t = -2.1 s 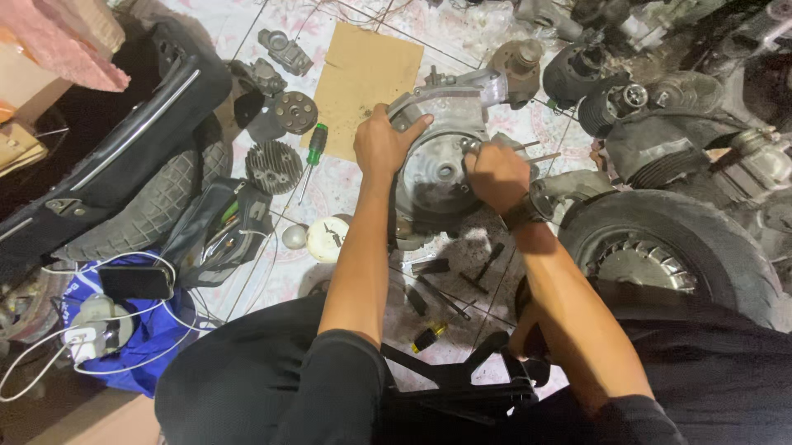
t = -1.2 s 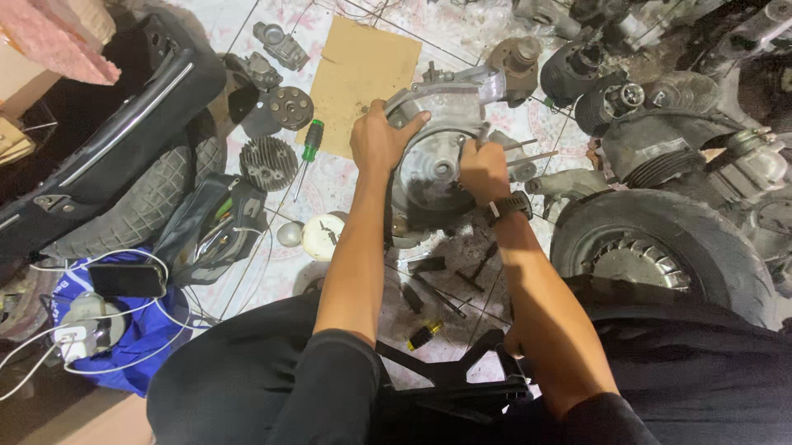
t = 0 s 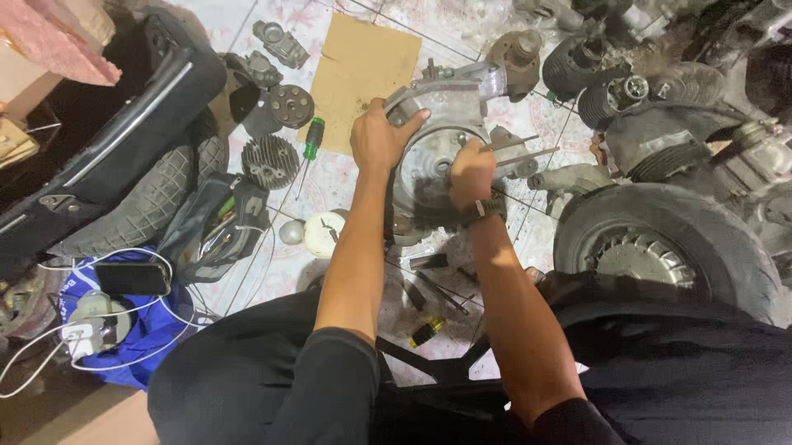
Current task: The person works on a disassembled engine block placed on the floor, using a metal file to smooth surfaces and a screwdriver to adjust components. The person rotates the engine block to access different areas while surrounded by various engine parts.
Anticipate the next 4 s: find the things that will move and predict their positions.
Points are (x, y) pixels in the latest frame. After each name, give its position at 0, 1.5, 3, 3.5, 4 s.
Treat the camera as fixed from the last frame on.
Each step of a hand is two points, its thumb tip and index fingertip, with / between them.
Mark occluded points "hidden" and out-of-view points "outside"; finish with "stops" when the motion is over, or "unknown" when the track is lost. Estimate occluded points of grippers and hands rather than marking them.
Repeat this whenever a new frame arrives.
grey metal engine block: (439, 156) (460, 168) (419, 186) (422, 176) (420, 164)
metal socket wrench: (479, 148) (485, 247) hidden hidden hidden
left hand: (426, 113)/(386, 112) (421, 120)/(390, 125) (433, 197)/(414, 191) (440, 196)/(417, 184) (299, 151)/(321, 156)
right hand: (462, 143)/(468, 148) (479, 255)/(494, 253) (481, 214)/(473, 220) (461, 207)/(455, 204) (481, 189)/(476, 186)

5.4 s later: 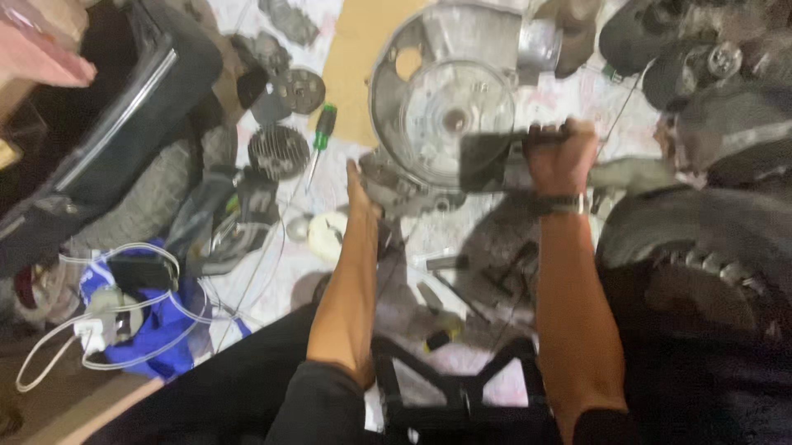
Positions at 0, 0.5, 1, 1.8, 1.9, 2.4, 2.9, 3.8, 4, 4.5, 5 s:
grey metal engine block: (455, 124) (450, 117) (452, 120) (455, 129) (453, 127) (451, 133) (450, 138) (449, 141) (450, 144) (446, 142) (454, 134)
left hand: (351, 152)/(369, 162) (345, 159)/(366, 170) (357, 160)/(380, 176) (383, 98)/(380, 104) (382, 100)/(380, 105) (378, 110)/(377, 121) (337, 134)/(349, 133) (418, 241)/(419, 244) (444, 233)/(439, 242) (444, 230)/(438, 233) (404, 146)/(372, 136)
right hand: (562, 123)/(569, 135) (562, 110)/(555, 119) (560, 113)/(545, 122) (547, 129)/(542, 124) (551, 129)/(543, 126) (553, 131)/(547, 130) (560, 135)/(547, 134) (557, 137)/(559, 141) (557, 140)/(557, 140) (557, 140)/(546, 134) (557, 141)/(551, 133)

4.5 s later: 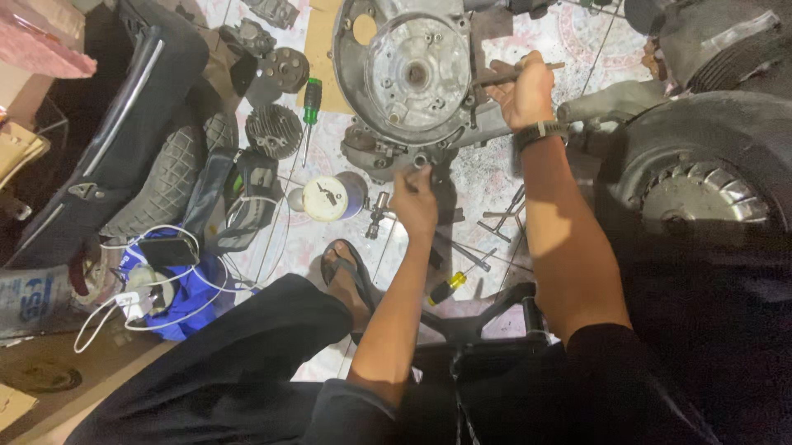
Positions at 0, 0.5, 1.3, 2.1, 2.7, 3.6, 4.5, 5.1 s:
grey metal engine block: (413, 82) (421, 73) (412, 59) (398, 63) (395, 61) (392, 73) (392, 73) (392, 59)
flat metal file: (464, 252) (464, 252) (464, 252) (464, 252) (464, 252) (464, 252) (451, 238) (427, 117)
left hand: (425, 170)/(421, 175) (364, 84)/(338, 82) (367, 60)/(359, 81) (358, 58)/(349, 96) (358, 55)/(347, 85) (313, 43)/(295, 48) (299, 107)/(295, 98) (353, 111)/(341, 84)
right hand: (524, 65)/(516, 62) (525, 65)/(520, 59) outside/(502, 14) outside outside (516, 8)/(517, 35) (473, 237)/(471, 246) (428, 120)/(441, 106)

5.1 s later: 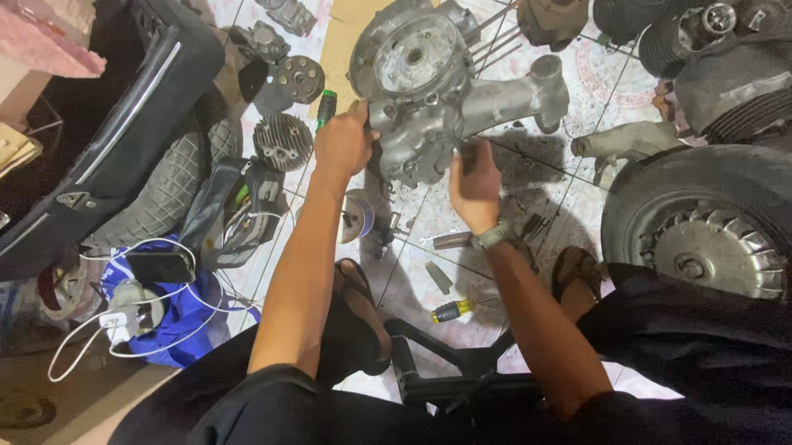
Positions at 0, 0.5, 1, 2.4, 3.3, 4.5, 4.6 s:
flat metal file: (457, 151) (431, 138) (439, 128) (451, 172) (457, 180) (441, 178) (434, 188)
right hand: (455, 153)/(468, 139) (451, 156)/(458, 161) (446, 128)/(463, 131) (454, 176)/(461, 180) (459, 188)/(459, 191) (438, 182)/(439, 183) (427, 192)/(444, 179)

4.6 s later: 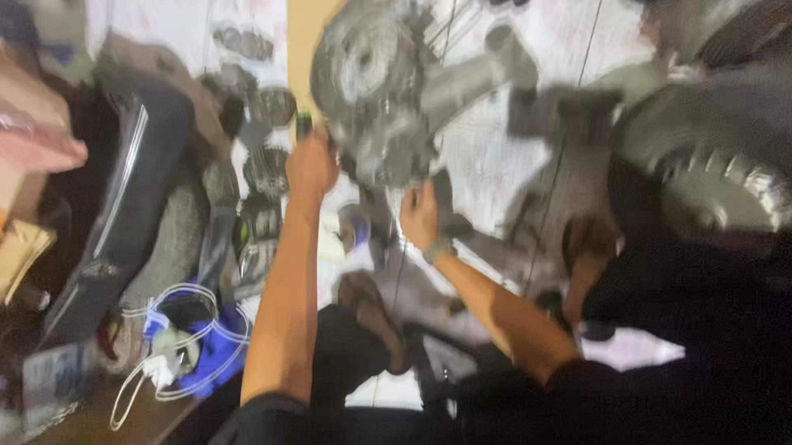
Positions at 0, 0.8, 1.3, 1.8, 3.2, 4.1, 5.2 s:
flat metal file: (415, 185) (413, 188) (414, 164) (410, 155) (436, 162) (430, 155) (417, 149)
right hand: (410, 190)/(425, 173) (411, 189)/(413, 190) (416, 179)/(421, 187) (413, 161)/(419, 172) (437, 170)/(443, 172) (430, 160)/(437, 163) (419, 159)/(424, 163)

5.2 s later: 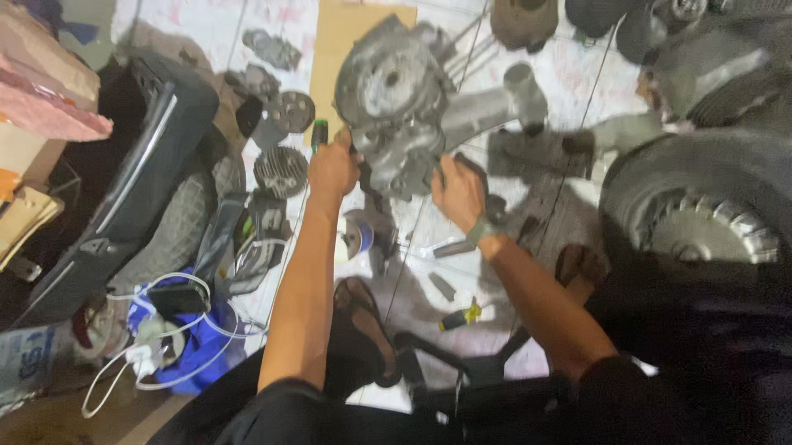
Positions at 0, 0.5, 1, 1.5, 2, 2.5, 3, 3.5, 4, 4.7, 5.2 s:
flat metal file: (437, 163) (457, 138) (454, 83) (448, 73) (449, 64) (440, 58) (446, 63) (446, 114) (447, 109) (512, 112) (500, 133)
right hand: (437, 172)/(442, 177) (464, 143)/(464, 144) (448, 112)/(456, 112) (471, 91)/(460, 83) (464, 90)/(460, 99) (450, 90)/(444, 89) (450, 103)/(449, 99) (451, 134)/(454, 134) (450, 126)/(452, 126) (509, 118)/(516, 115) (503, 135)/(503, 135)

